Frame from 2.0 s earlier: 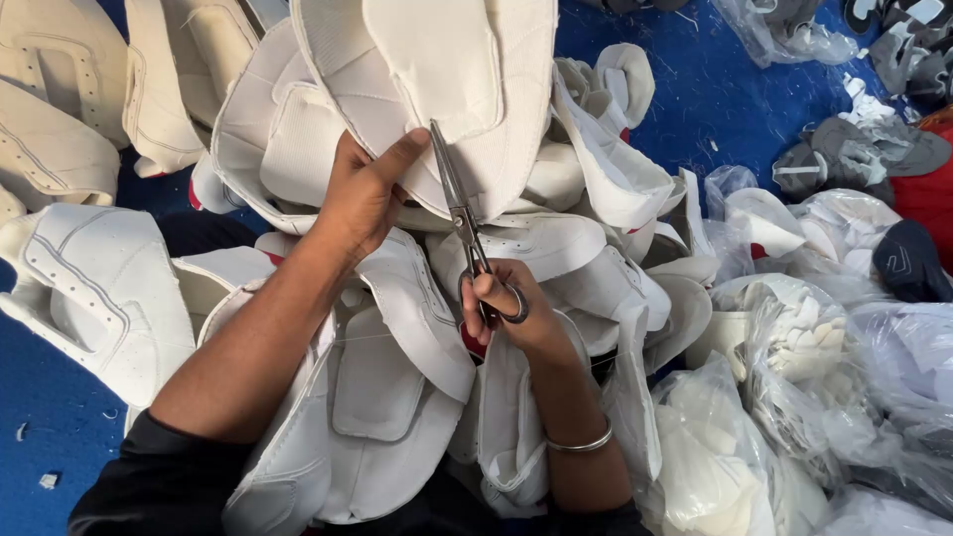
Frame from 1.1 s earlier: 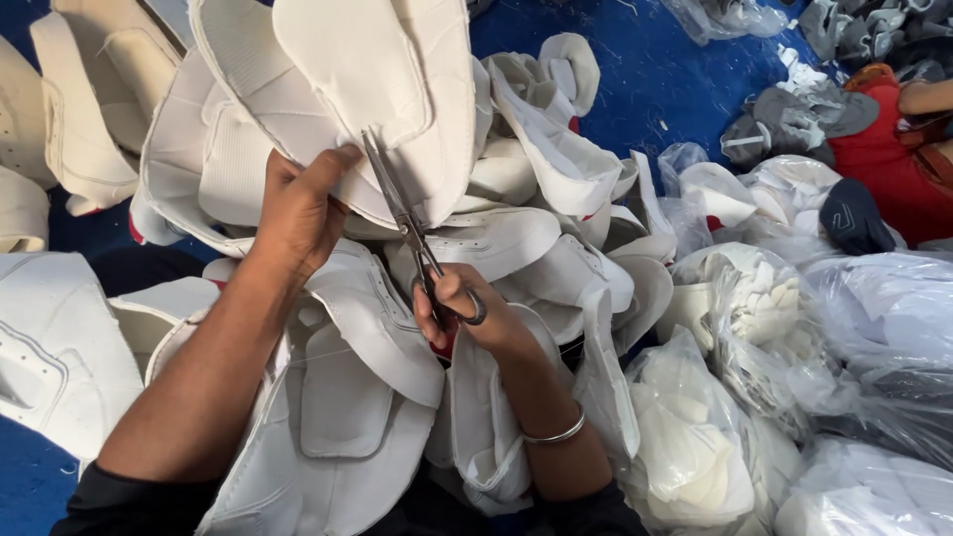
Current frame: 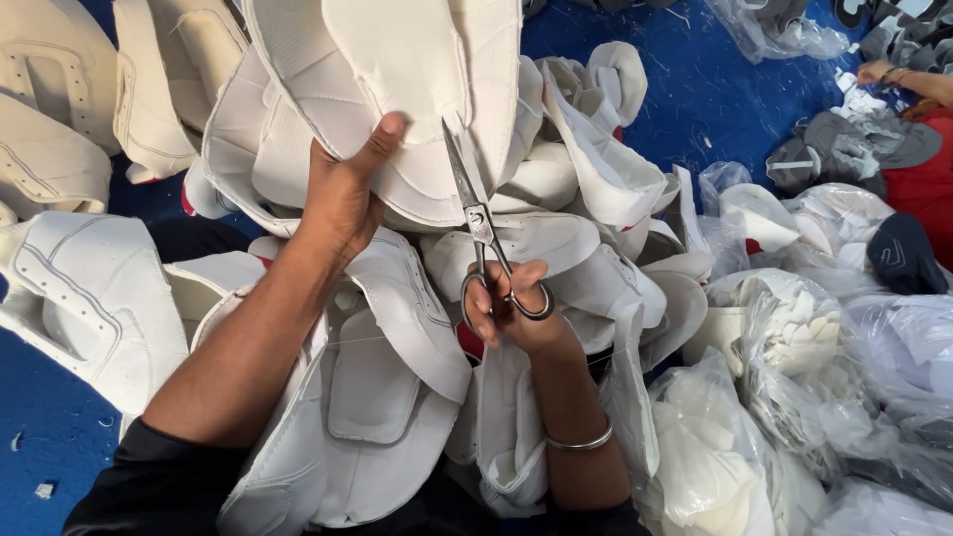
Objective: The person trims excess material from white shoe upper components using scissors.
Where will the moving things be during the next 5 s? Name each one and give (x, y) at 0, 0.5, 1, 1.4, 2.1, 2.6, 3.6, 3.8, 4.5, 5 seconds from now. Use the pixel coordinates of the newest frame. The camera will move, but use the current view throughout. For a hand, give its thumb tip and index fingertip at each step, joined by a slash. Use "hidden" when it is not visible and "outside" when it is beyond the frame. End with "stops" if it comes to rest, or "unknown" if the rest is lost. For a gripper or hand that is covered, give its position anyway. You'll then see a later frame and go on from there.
metal scissors: (479, 222) (479, 221) (488, 213) (509, 217) (614, 225) (623, 237) (628, 232) (634, 232) stops
white shoe upper with red heel: (399, 82) (408, 88) (408, 89) (432, 121) (444, 123) (507, 146) (482, 173) (487, 173) (494, 177) (484, 181)
left hand: (396, 125)/(384, 103) (400, 128)/(393, 99) (358, 103)/(386, 96) (427, 165)/(420, 141) (430, 174)/(435, 141) (452, 193)/(446, 149) (433, 157)/(430, 119) (440, 161)/(437, 122) (429, 152)/(438, 143) (425, 147)/(428, 145)
right hand: (543, 276)/(487, 307) (542, 271)/(492, 307) (528, 271)/(487, 297) (537, 259)/(496, 291) (535, 240)/(536, 237) (579, 258)/(553, 223) (538, 250)/(561, 224) (540, 251)/(567, 225) stops

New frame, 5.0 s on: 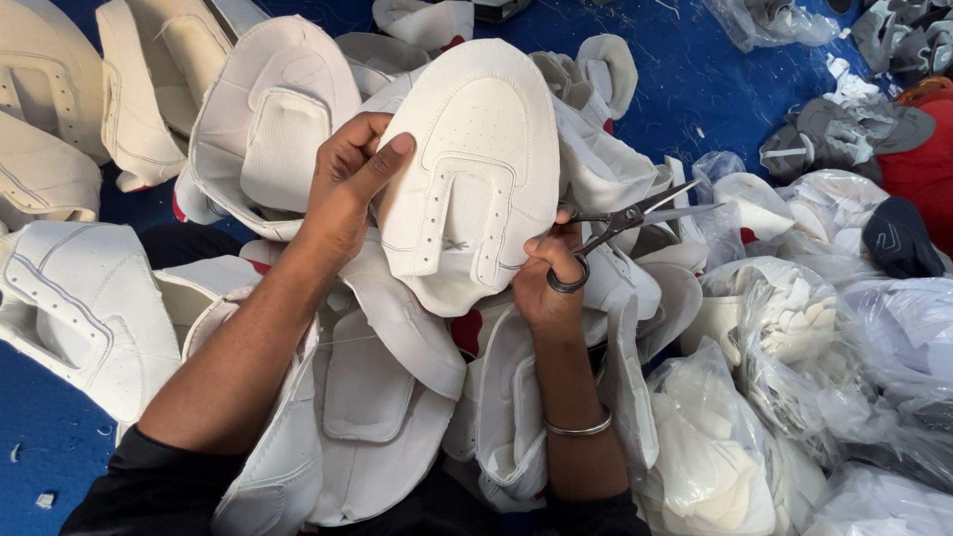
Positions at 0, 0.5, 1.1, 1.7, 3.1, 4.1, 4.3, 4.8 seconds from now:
metal scissors: (625, 217) (615, 223) (617, 227) (630, 215) (658, 264) (466, 232) (456, 237) (459, 237)
white shoe upper with red heel: (471, 176) (474, 179) (488, 155) (503, 159) (524, 140) (386, 95) (393, 95) (403, 100)
left hand: (408, 143)/(412, 142) (414, 150)/(423, 141) (407, 140)/(419, 144) (411, 149)/(428, 145) (455, 205)/(454, 188) (364, 124)/(400, 108) (378, 138)/(405, 116) (382, 140)/(404, 114)
right hand: (536, 247)/(558, 219) (549, 239)/(565, 214) (564, 222)/(572, 209) (570, 234)/(554, 193) (552, 247)/(586, 236) (476, 295)/(469, 306) (491, 300)/(477, 313) (495, 294)/(478, 310)

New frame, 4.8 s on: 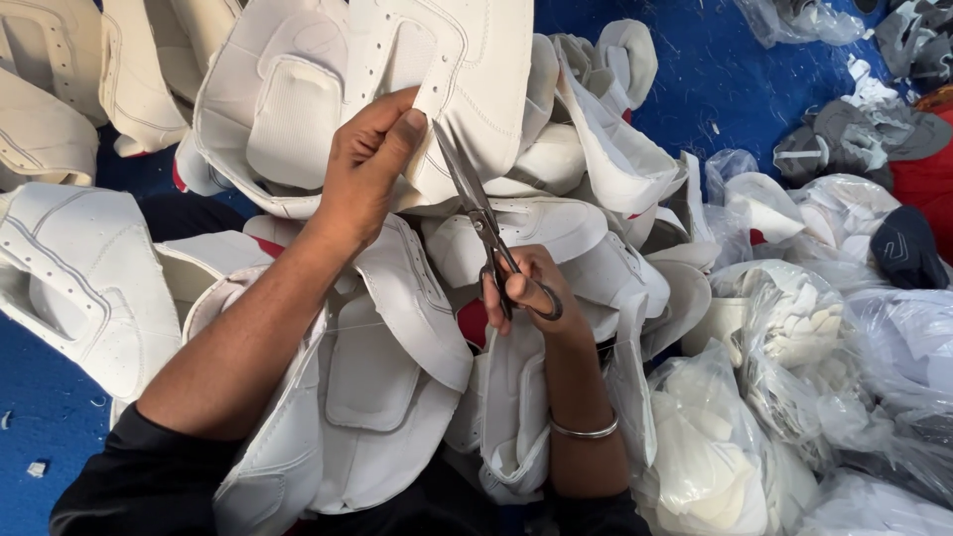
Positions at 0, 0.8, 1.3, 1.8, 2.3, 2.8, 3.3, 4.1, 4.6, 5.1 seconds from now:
metal scissors: (484, 225) (491, 222) (499, 213) (478, 223) (474, 224) (625, 216) (637, 202) (643, 208) (657, 218) (664, 229)
white shoe upper with red heel: (439, 77) (445, 82) (435, 80) (422, 79) (438, 81) (527, 144) (538, 161) (513, 158) (513, 144) (509, 145)
left hand: (415, 119)/(438, 93) (420, 124)/(446, 105) (438, 133)/(428, 82) (418, 120)/(420, 118) (425, 127)/(419, 131) (487, 212)/(489, 207) (428, 120)/(423, 106) (409, 138)/(426, 134) (419, 142)/(428, 145) (424, 148)/(439, 126)
right hand: (520, 286)/(496, 300) (535, 284)/(502, 299) (537, 276)/(508, 296) (512, 291)/(499, 304) (533, 286)/(499, 308) (525, 234)/(543, 196) (568, 234)/(555, 186) (571, 227)/(567, 180) (576, 225)/(598, 203) (568, 231)/(594, 208)

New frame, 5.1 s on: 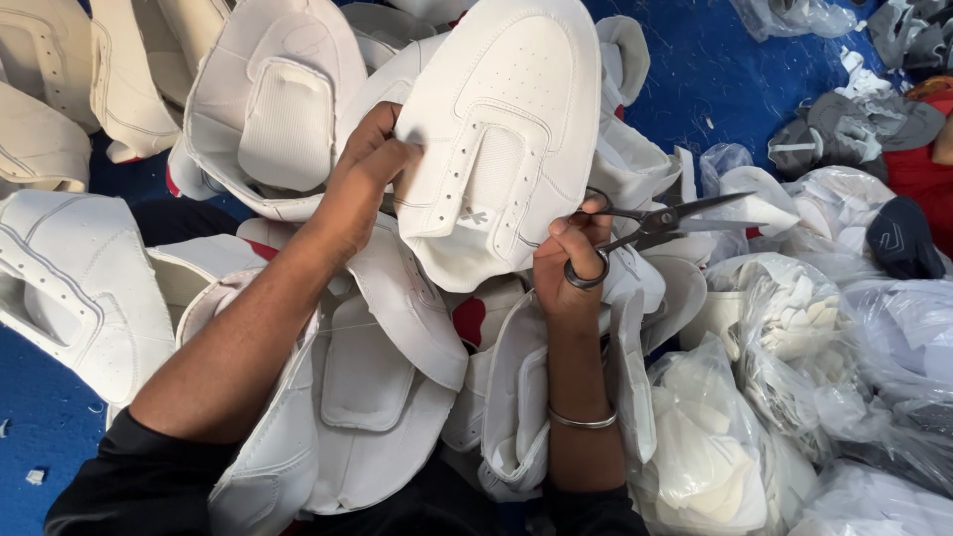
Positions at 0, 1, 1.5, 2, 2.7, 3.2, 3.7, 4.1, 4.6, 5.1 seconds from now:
metal scissors: (655, 225) (648, 210) (648, 208) (647, 211) (651, 218) (663, 212) (673, 205) (610, 194) (686, 168) (903, 240)
white shoe upper with red heel: (499, 144) (488, 157) (491, 150) (488, 149) (491, 148) (497, 155) (498, 166) (482, 400) (565, 185) outside
left hand: (413, 150)/(429, 127) (423, 147)/(421, 128) (416, 146)/(421, 130) (412, 146)/(419, 132) (406, 146)/(418, 136) (415, 126)/(428, 148) (388, 109)/(428, 138) (399, 122)/(414, 136) stops
right hand: (560, 229)/(585, 205) (554, 218)/(581, 200) (549, 224)/(575, 199) (545, 227)/(573, 198) (540, 232)/(571, 202) (572, 218)/(585, 210) (579, 223)/(593, 212) (553, 289)/(552, 271) (605, 209)/(606, 191) (903, 182)/(869, 144)

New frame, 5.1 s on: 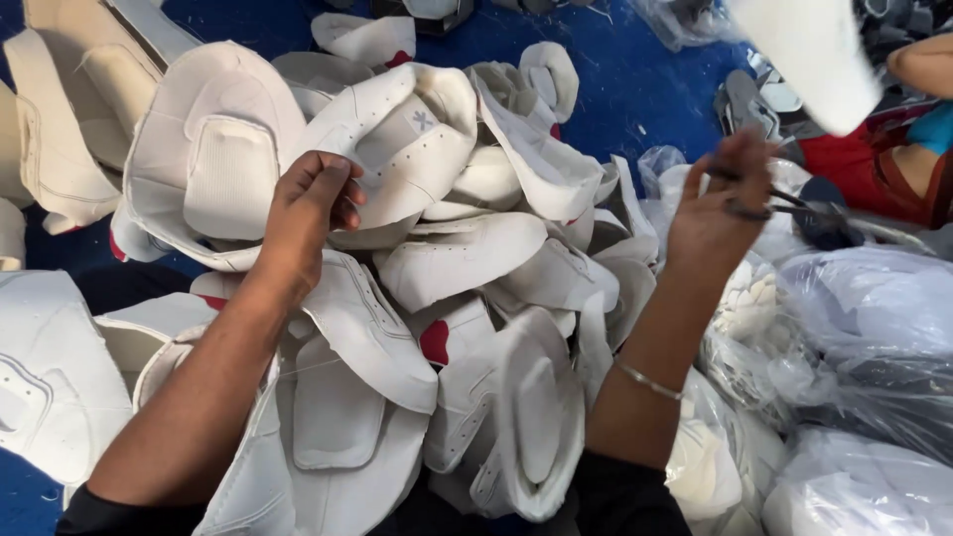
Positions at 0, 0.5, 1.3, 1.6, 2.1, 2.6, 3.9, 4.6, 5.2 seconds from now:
metal scissors: (812, 213) (623, 166) (799, 190) (656, 158) (473, 227) (463, 211) (488, 188) (592, 197) (563, 182)
white shoe upper with red heel: (812, 52) (688, 109) stops
white shoe upper with red heel: (539, 153) (545, 148) (584, 225) (502, 192) (364, 103) (369, 112) (301, 100) (437, 198) (427, 177)
left hand: (340, 163)/(355, 176) (344, 160)/(359, 172) (444, 285)/(450, 187) (396, 251)/(432, 212) (319, 151)/(343, 149) (324, 153)/(350, 150) (216, 128)/(286, 103) (283, 129)/(368, 136) (361, 183)/(349, 136)
right hand: (802, 162)/(770, 131) (570, 170)/(597, 184) (644, 243)/(731, 229) (567, 218)/(621, 210) (511, 239)/(455, 300) (499, 217)/(446, 274) (531, 229)/(449, 258) (537, 225)/(497, 196) (487, 235)/(482, 195)

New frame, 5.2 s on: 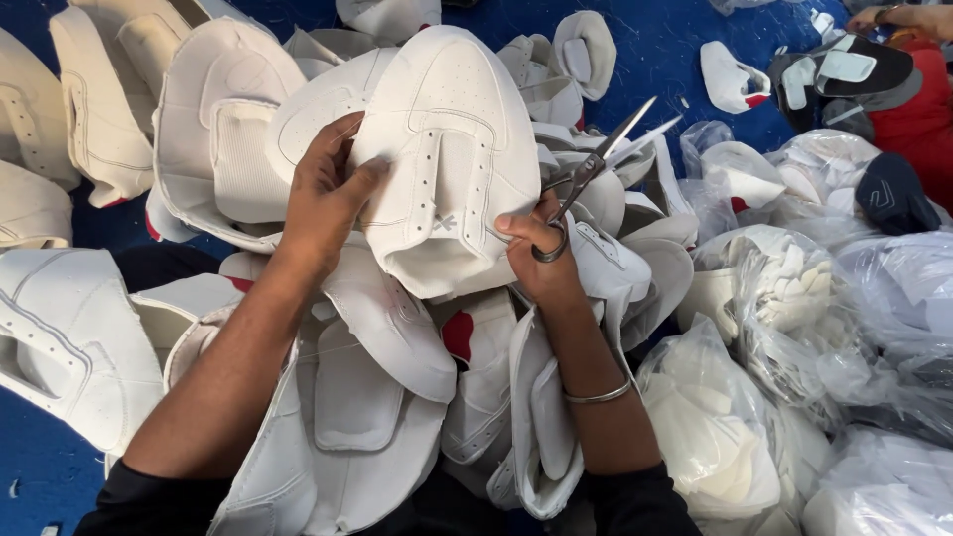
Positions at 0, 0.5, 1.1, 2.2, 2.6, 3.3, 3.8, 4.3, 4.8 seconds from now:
metal scissors: (591, 165) (584, 166) (581, 167) (594, 174) (571, 173) (479, 207) (443, 225) (450, 216) (456, 214)
white shoe upper with red heel: (447, 161) (458, 163) (457, 170) (442, 193) (404, 168) (394, 176) (389, 171) (389, 170) (396, 166)
left hand: (381, 167)/(369, 119) (319, 305)/(268, 240) (254, 330)/(206, 297) (442, 207)/(433, 160) (381, 148)/(373, 145) (379, 149)/(369, 150) (364, 147)/(360, 164) (367, 146)/(363, 165) (371, 144)/(367, 153)
right hand: (509, 221)/(506, 180) (519, 221)/(518, 184) (515, 221)/(510, 193) (521, 222)/(514, 192) (517, 214)/(530, 202) (517, 238)/(486, 294) (491, 242)/(460, 306) (513, 238)/(474, 296) (530, 236)/(483, 294)

